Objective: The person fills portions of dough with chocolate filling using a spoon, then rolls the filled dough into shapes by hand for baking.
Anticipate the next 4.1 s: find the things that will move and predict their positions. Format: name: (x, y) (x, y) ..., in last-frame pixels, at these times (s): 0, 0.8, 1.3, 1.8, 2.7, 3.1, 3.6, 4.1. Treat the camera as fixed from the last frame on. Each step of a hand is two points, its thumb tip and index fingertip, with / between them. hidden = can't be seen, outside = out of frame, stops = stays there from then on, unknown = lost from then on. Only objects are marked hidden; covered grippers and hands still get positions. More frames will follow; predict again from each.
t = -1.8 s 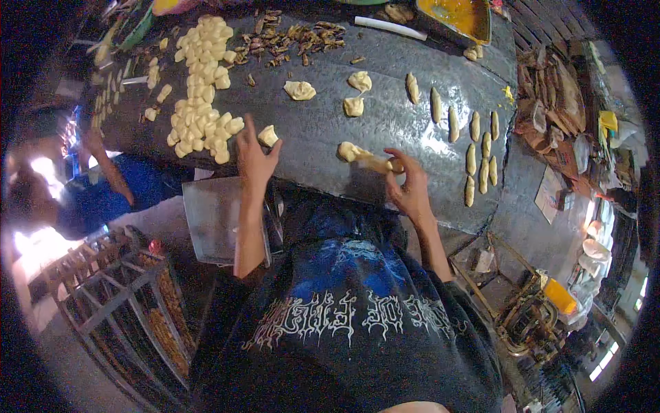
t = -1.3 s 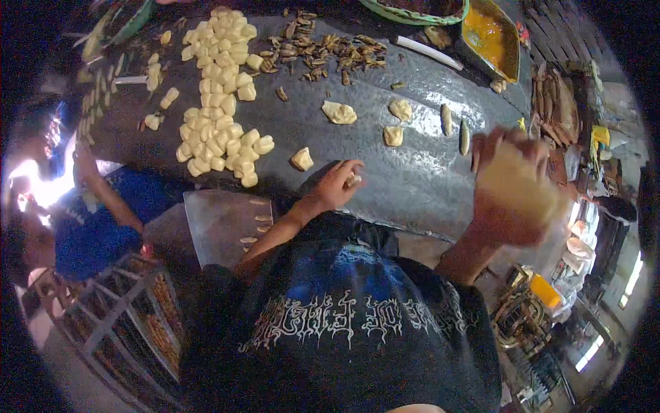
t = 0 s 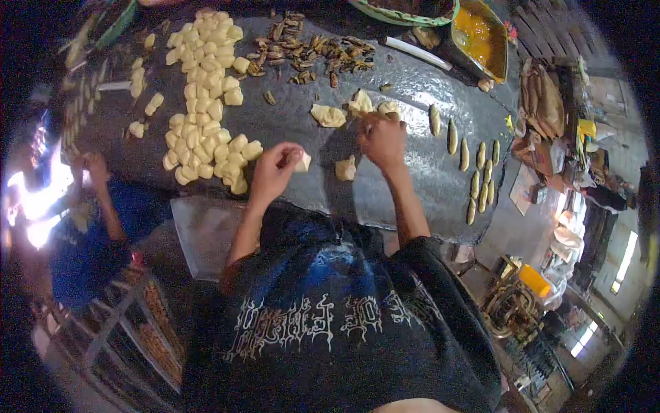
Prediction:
pale dough portion: (345, 168) (345, 168) (345, 168) (345, 168) (345, 168) (307, 147) (330, 154) (345, 157)
small dough lump: (301, 161) (371, 192) (348, 169) (315, 158) (328, 198) (279, 182) (211, 146) (191, 149)
left hand: (299, 154)/(300, 151) (377, 196)/(370, 180) (320, 161)/(307, 130) (319, 153)/(318, 149) (333, 186)/(330, 200) (268, 179)/(279, 182) (197, 145)/(201, 143) (181, 148)/(183, 144)
right hand: (373, 123)/(370, 110) (386, 212)/(380, 190) (357, 178)/(356, 163) (323, 166)/(333, 140) (443, 297)/(424, 291) (317, 161)/(314, 154) (316, 149)/(313, 126) (255, 162)/(249, 149)

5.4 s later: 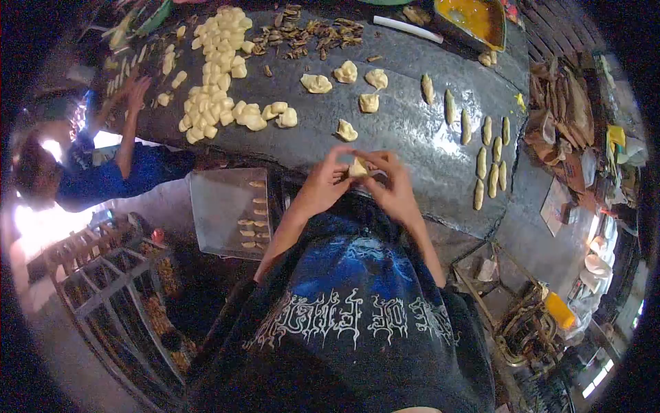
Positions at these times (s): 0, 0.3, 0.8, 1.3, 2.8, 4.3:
pale dough portion: (346, 130) (346, 130) (346, 130) (383, 147) (378, 133) (378, 133)
small dough lump: (358, 168) (343, 167) (265, 110) hidden (280, 110) (247, 91)
left hand: (357, 179)/(356, 156) (330, 174)/(335, 161) (254, 111)/(258, 103) (341, 123)/(343, 119) (276, 114)/(273, 103) (245, 95)/(239, 77)
right hand: (363, 174)/(368, 157) (344, 166)/(348, 158) (386, 96)/(387, 84) (372, 132)/(380, 130) (331, 129)/(328, 119) (273, 94)/(271, 76)

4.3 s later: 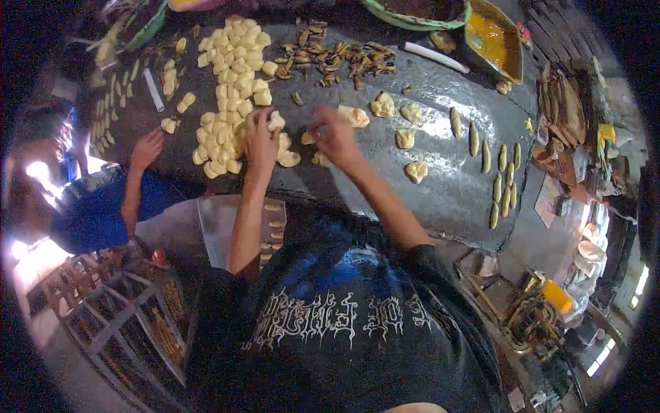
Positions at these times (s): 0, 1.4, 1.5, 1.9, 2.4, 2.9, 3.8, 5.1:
pale dough portion: (417, 171) (416, 170) (420, 169) (414, 169) (449, 192) (439, 101) outside (448, 121)
left hand: (278, 129)/(272, 109) (512, 307)/(521, 315) (497, 321)/(528, 319) (485, 201)/(494, 220) (455, 194)/(452, 177) (524, 237)/(526, 224) (339, 18)/(331, 12) (438, 122)/(443, 128)
right hand: (313, 131)/(313, 112) (425, 170)/(427, 156) (433, 174)/(435, 161) (419, 171)/(428, 158) (466, 206)/(475, 182) (474, 209)/(468, 195) outside (482, 141)/(446, 131)

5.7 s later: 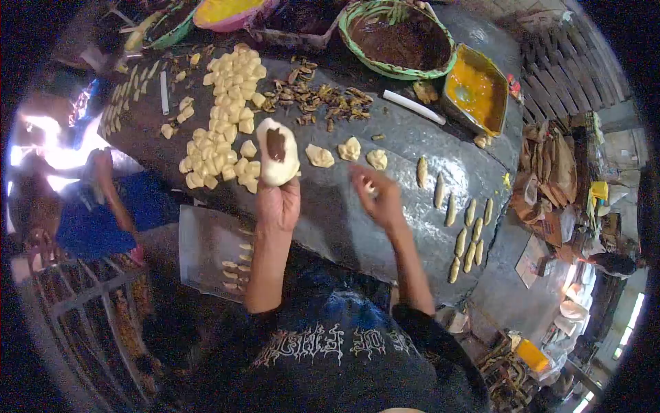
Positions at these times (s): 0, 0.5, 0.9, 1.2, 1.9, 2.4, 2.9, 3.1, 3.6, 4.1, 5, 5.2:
white rolling pin: (415, 106) (415, 106) (415, 106) (415, 106) (415, 106) (415, 106) (415, 106) (415, 106) (415, 106) (415, 108) (370, 215) (375, 225)
pale dough portion: (276, 151) (281, 98) (345, 54) (374, 71) (490, 300) (388, 238) (375, 231) stops
squarish dough portion: (370, 188) (370, 188) (370, 188) (370, 188) (370, 188) (370, 188) (370, 188) (370, 188) (406, 131) (397, 138) stops
brown banana slice: hidden (365, 106) (327, 4) (366, 60) hidden hidden hidden hidden hidden hidden hidden hidden
left hand: (260, 163)/(269, 141) (255, 95)/(270, 84) (310, 44)/(336, 35) (322, 73)/(362, 50) (482, 367)/(505, 302) (394, 252)/(395, 230) (374, 217)/(374, 211) (370, 218)/(373, 213) (351, 203)/(354, 197) (366, 211)/(367, 205) (354, 195)/(350, 183) (367, 211)/(365, 193)
right hand: (359, 183)/(355, 168) (366, 110)/(368, 107) (341, 15)/outside (409, 73)/(403, 24) (499, 352)/(529, 348) (404, 246)/(406, 239) (384, 230)/(401, 227) (397, 229)/(405, 222) (405, 152)/(411, 134) (420, 122)/(416, 107) (396, 237)/(386, 216) (394, 240)/(385, 222)

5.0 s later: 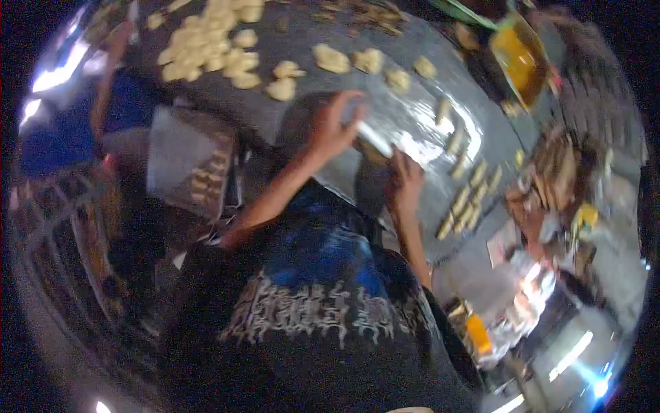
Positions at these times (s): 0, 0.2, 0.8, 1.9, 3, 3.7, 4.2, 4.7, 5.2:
white rolling pin: (375, 139) (378, 153) (385, 141) (412, 93) stops
pale dough portion: (371, 153) (371, 153) (371, 153) (380, 140) (385, 116) (439, 205) stops
round dough portion: (397, 78) (397, 78) (397, 78) (397, 78) (397, 78) (397, 78) (396, 74) (440, 97) (448, 192)
left hand: (366, 111)/(364, 96) (377, 133)/(379, 112) (387, 110)/(390, 81) (368, 156)/(374, 147) (377, 112)/(386, 94) (351, 147)/(356, 133) (354, 103)/(362, 94) (400, 100)/(395, 98) (482, 244)/(503, 212)
right hand: (398, 173)/(395, 146) (396, 175)/(392, 153) (411, 128)/(427, 109) (387, 168)/(390, 157) (394, 129)/(404, 121) (429, 224)/(447, 226) (397, 76)/(407, 68) (450, 101)/(449, 95) (438, 186)/(432, 171)

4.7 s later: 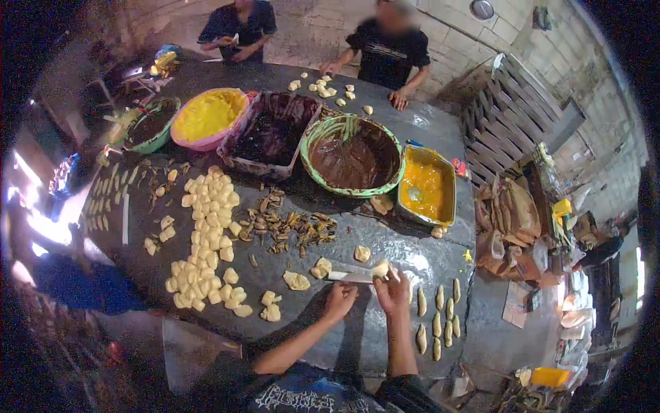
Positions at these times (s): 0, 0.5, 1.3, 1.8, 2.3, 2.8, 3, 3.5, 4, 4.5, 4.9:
round dough portion: (381, 269) (402, 342) (385, 186) (357, 190) (367, 200) (370, 317) (361, 323) (303, 286) (260, 249) (243, 252) (234, 245)
left hand: (354, 287)/(351, 286) (431, 359)/(430, 338) (335, 274)/(325, 252) (285, 244)/(284, 233) (340, 244)/(343, 234) (349, 322)/(358, 321) (335, 327)/(344, 321) (286, 296)/(291, 284) (246, 251)/(252, 241) (227, 257)/(234, 244) (214, 254)/(224, 232)
right hand: (386, 272)/(385, 264) (396, 340)/(389, 333) (385, 191)/(387, 197) (355, 195)/(354, 194) (398, 199)/(370, 197) (385, 337)/(370, 334) (375, 345)/(368, 339) (334, 264)/(314, 273) (296, 210)/(296, 209) (266, 205)/(256, 197) (244, 207)/(245, 194)

